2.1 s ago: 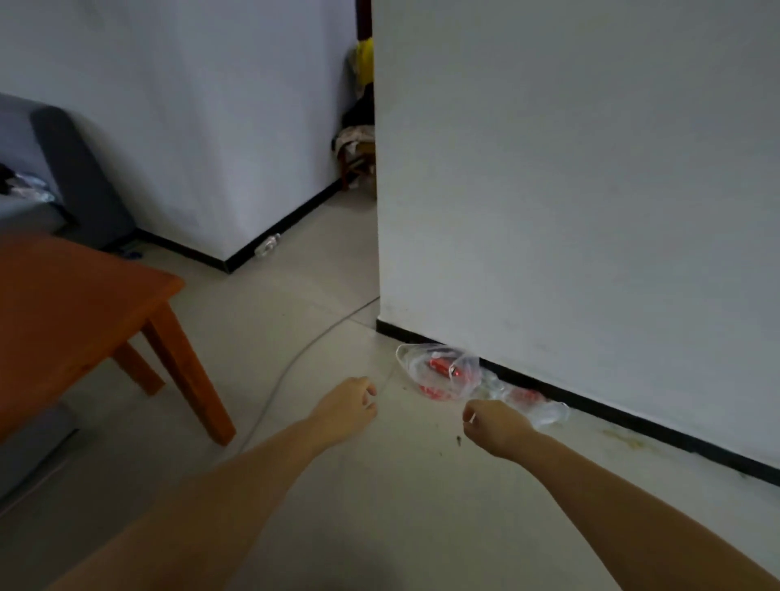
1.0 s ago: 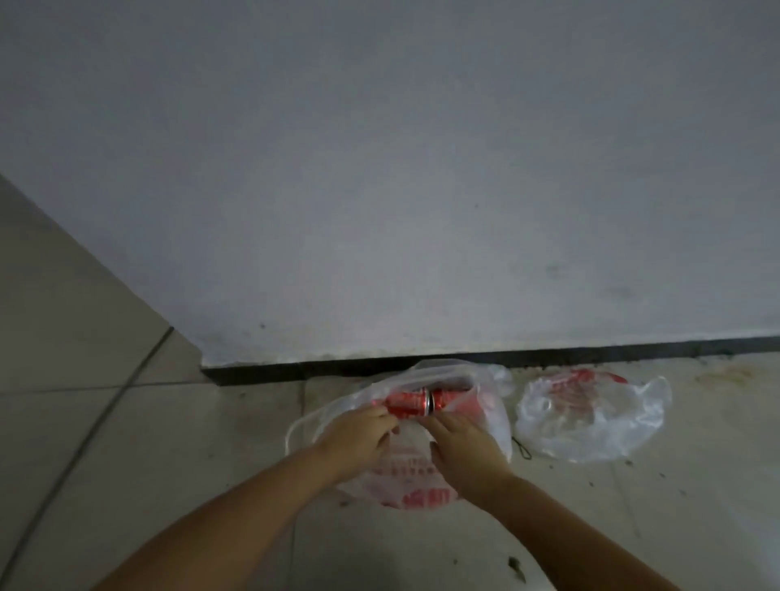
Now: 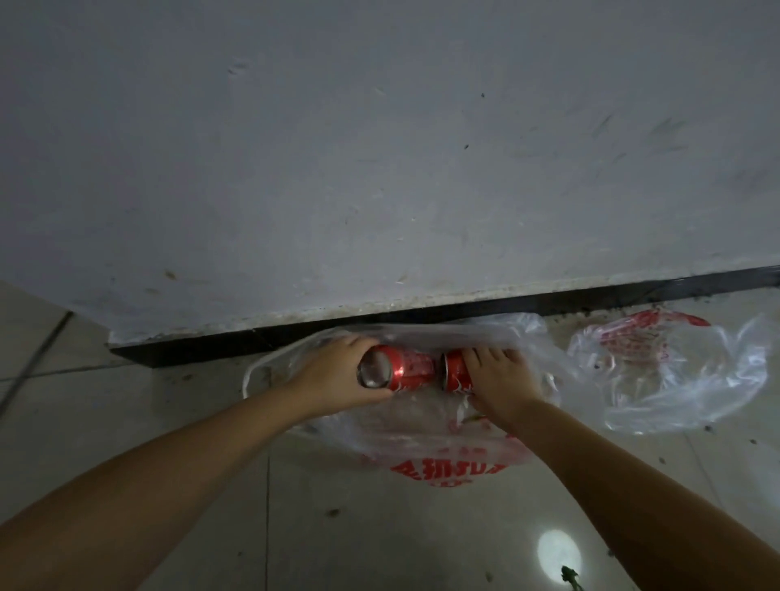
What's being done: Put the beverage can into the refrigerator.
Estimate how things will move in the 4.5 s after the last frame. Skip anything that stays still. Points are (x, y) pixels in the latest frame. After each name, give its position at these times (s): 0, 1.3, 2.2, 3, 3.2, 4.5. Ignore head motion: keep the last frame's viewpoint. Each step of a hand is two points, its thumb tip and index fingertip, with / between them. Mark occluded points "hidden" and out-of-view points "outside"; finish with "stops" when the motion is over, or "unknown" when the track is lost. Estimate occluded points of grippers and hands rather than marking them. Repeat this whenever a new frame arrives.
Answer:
red Coca-Cola can: (396, 368) (360, 552) hidden hidden hidden hidden
red Coca-Cola can: (463, 370) (577, 532) hidden hidden hidden hidden
left hand: (392, 393)/(385, 337) outside/(372, 497) unknown
right hand: (469, 389)/(465, 342) outside/(569, 454) unknown

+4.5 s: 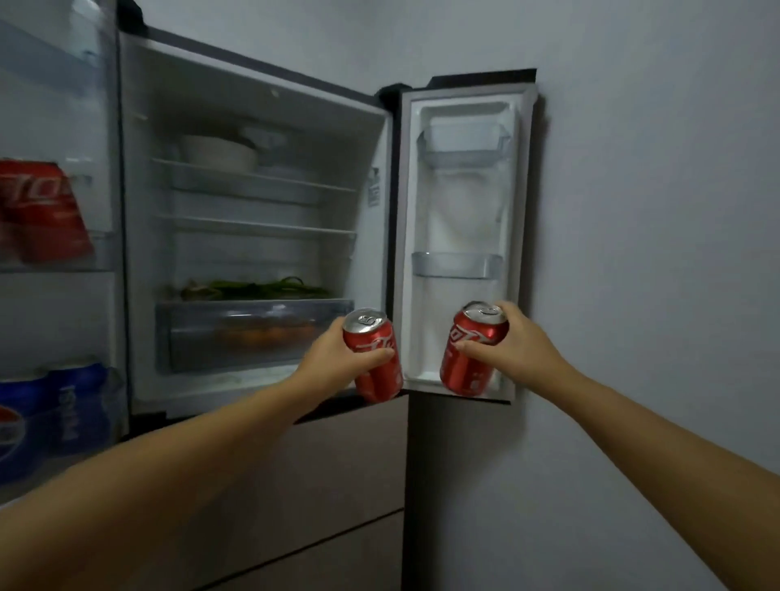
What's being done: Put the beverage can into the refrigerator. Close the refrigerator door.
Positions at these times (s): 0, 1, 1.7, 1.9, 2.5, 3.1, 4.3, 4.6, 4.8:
red Coca-Cola can: (373, 355) (442, 245) stops
red Coca-Cola can: (473, 349) (475, 246) stops
left refrigerator door: (55, 244) (55, 244) (55, 244) (55, 244) outside (127, 268) (230, 242) (326, 245) (326, 245)
left hand: (392, 352)/(370, 317) (459, 233)/(442, 224) (326, 272)/(324, 272) (181, 315)/(181, 313) outside (134, 351)/(168, 315) (265, 313)/(280, 283) (329, 328)/(347, 306) (429, 303)/(444, 276)
right hand: (457, 345)/(476, 310) (459, 231)/(478, 221) (355, 274)/(349, 269) (233, 332)/(224, 329) outside (245, 405)/(231, 368) (281, 402)/(258, 370) (358, 362)/(350, 358) (470, 339)/(458, 336)

